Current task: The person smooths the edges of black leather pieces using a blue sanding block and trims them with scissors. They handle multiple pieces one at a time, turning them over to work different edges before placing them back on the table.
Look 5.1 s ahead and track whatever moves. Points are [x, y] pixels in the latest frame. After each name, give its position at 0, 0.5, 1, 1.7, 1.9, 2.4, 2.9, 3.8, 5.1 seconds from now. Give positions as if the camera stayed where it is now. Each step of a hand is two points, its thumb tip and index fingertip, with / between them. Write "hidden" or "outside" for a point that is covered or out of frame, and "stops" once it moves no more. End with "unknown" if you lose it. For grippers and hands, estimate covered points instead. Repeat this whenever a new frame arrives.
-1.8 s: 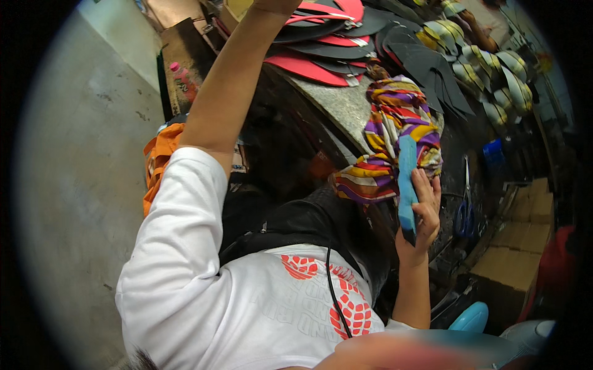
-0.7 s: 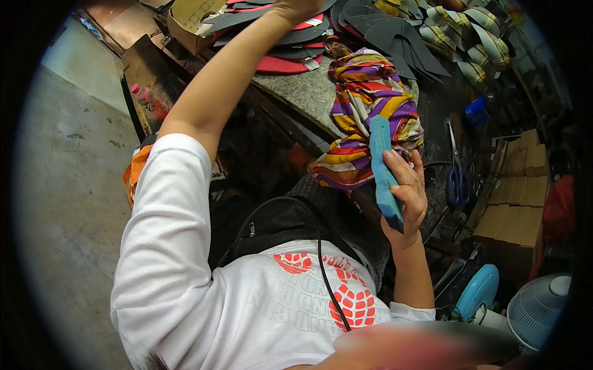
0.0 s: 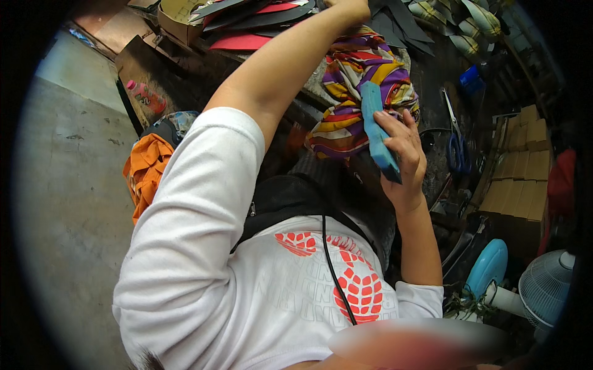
blue sanding tool: [377, 131] [433, 158] [405, 147] [385, 175] [386, 167] [407, 156] [418, 133] [445, 137] [430, 79]
black V-shaped leather piece: [387, 17] [375, 54] [357, 110] [356, 112] [358, 111] [357, 113] [357, 107] [372, 129] [349, 133]
left hand: [357, 11]/[352, 4] [356, 40]/[358, 37] [360, 127]/[362, 118] [359, 121]/[363, 123] [362, 122]/[364, 121] [365, 122]/[364, 120] [363, 120]/[362, 119] [366, 65]/[355, 50] [408, 48]/[412, 56]
right hand: [366, 148]/[390, 140] [441, 163]/[458, 150] [396, 153]/[403, 140] [382, 175]/[389, 162] [384, 161]/[390, 151] [396, 165]/[400, 151] [412, 136]/[420, 124] [453, 143]/[454, 134] [427, 78]/[430, 70]

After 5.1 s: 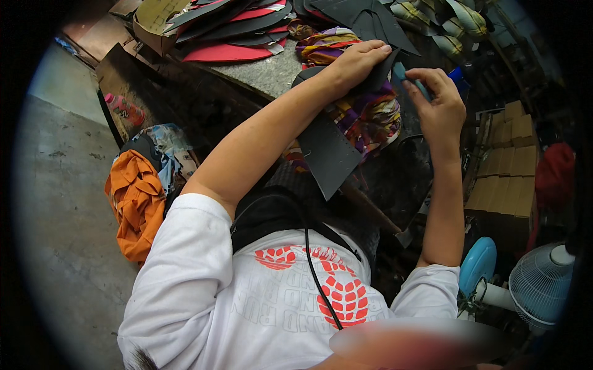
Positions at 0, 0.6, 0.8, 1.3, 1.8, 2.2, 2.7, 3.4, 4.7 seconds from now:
blue sanding tool: [411, 81] [400, 96] [406, 109] [398, 76] [439, 88] [450, 132] [450, 136] [401, 82] [376, 119]
black V-shaped leather piece: [326, 143] [326, 141] [326, 140] [327, 142] [328, 135] [320, 130] [279, 105] [378, 138] [407, 167]
left hand: [389, 50]/[393, 57] [386, 43]/[392, 53] [385, 43]/[391, 53] [390, 51]/[388, 53] [374, 22]/[376, 16] [324, 75]/[325, 58] [291, 40]/[291, 34] [329, 79]/[339, 86] [358, 87]/[370, 94]
right hand: [409, 81]/[412, 72] [403, 91]/[408, 83] [404, 68]/[409, 68] [427, 44]/[428, 41] [466, 61]/[466, 58] [489, 111]/[482, 101] [486, 119]/[479, 108] [408, 94]/[415, 75] [377, 142]/[384, 123]

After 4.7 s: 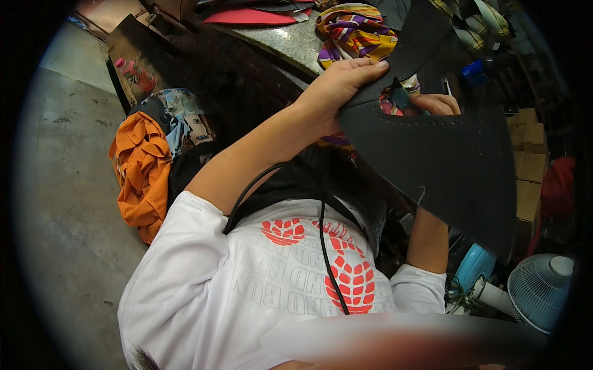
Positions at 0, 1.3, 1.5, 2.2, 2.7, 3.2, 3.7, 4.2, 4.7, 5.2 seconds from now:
blue sanding tool: [400, 96] [416, 103] [443, 135] [349, 63] [371, 76] [434, 88] [381, 85] [381, 84] [380, 102] [383, 122]
black V-shaped leather piece: [426, 148] [385, 116] [368, 96] [356, 110] [352, 99] [339, 65] [357, 42] [366, 45] [361, 50] [358, 54]
left hand: [385, 63]/[395, 71] [387, 22]/[392, 28] [354, 17]/[356, 14] [334, 71]/[323, 68] [334, 63]/[325, 62] [316, 39]/[324, 39] [340, 42]/[353, 50] [349, 48]/[361, 55] [350, 38]/[360, 43] [348, 31]/[358, 33]
right hand: [398, 119]/[408, 100] [421, 113]/[419, 100] [451, 115]/[453, 100] [349, 71]/[358, 57] [369, 89]/[372, 70] [421, 90]/[429, 67] [382, 74]/[381, 67] [389, 82]/[386, 72] [384, 109]/[386, 90] [384, 125]/[384, 103]

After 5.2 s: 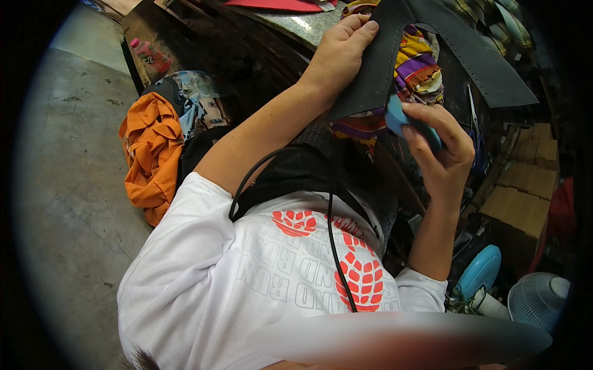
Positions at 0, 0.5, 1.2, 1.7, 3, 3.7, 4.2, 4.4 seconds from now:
blue sanding tool: [408, 120] [406, 128] [426, 122] [431, 103] [430, 110] [380, 92] [369, 53] [412, 87]
black V-shaped leather piece: [385, 48] [390, 52] [389, 54] [395, 46] [377, 77] [353, 65] [349, 71] [348, 66]
left hand: [377, 24]/[386, 28] [385, 32]/[393, 38] [381, 31]/[389, 34] [385, 38]/[393, 44] [376, 41]/[379, 38] [343, 38]/[340, 26] [343, 38]/[341, 28] [341, 33]/[341, 23]
right hand: [408, 124]/[411, 101] [412, 130]/[409, 109] [418, 132]/[424, 109] [426, 110]/[434, 91] [442, 69]/[459, 69] [386, 94]/[393, 81] [374, 50]/[378, 45] [414, 55]/[412, 45]

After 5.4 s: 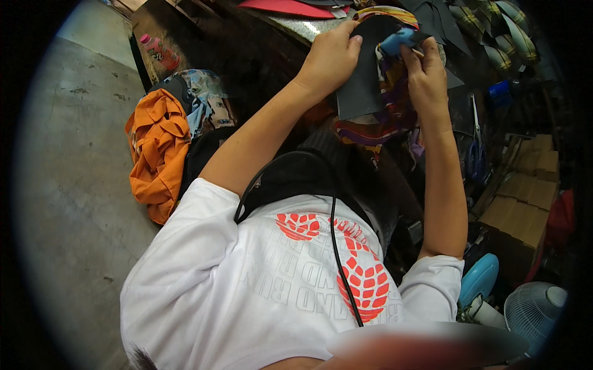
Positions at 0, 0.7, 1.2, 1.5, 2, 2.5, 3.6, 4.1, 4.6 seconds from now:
blue sanding tool: [398, 42] [450, 107] [452, 141] [440, 141] [441, 139] [436, 135] [414, 137] [408, 149] [446, 130]
black V-shaped leather piece: [363, 69] [374, 25] [348, 25] outside hidden hidden hidden hidden hidden
black V-shaped leather piece: hidden [423, 1] [423, 1] [423, 1] [423, 1] [433, 11] [390, 72] [393, 75] [394, 79]
left hand: [360, 37]/[355, 25] [355, 18]/[366, 21] [327, 2]/outside unknown
right hand: [400, 45]/[407, 36] [472, 125]/[467, 109] [482, 133]/[482, 123] [461, 135]/[472, 127] [458, 133]/[469, 127] [450, 130]/[462, 121] [414, 135]/[424, 124] [404, 151]/[416, 141] [443, 129]/[455, 119]

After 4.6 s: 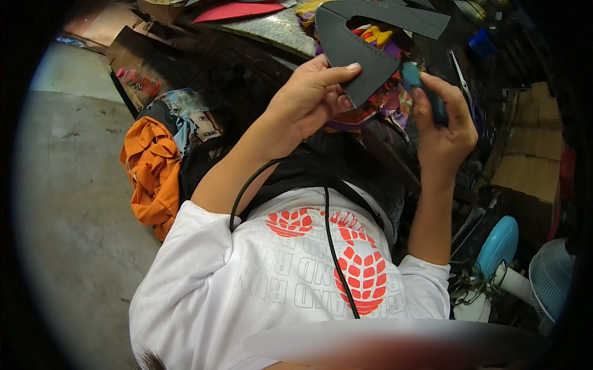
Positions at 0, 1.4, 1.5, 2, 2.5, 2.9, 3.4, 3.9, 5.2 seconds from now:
blue sanding tool: [423, 91] [465, 71] [463, 66] [460, 41] [456, 39] [441, 49] [455, 71] [422, 46] [465, 125]
black V-shaped leather piece: [352, 51] [339, 90] [339, 91] [342, 88] [342, 89] [342, 88] [342, 89] [343, 88] [349, 73]
left hand: [355, 62]/[357, 58] [418, 14]/[414, 17] [418, 14]/[415, 19] [420, 5]/[420, 14] [418, 5]/[419, 15] [415, 3]/[416, 10] [415, 7]/[415, 13] [415, 14]/[413, 14] [339, 12]/outside
right hand: [419, 91]/[429, 76] [463, 73]/[467, 67] [462, 67]/[465, 61] [458, 38]/[461, 33] [451, 38]/[456, 30] [437, 49]/[442, 41] [462, 30]/[465, 31] [446, 24]/[460, 26] [495, 97]/[489, 82]

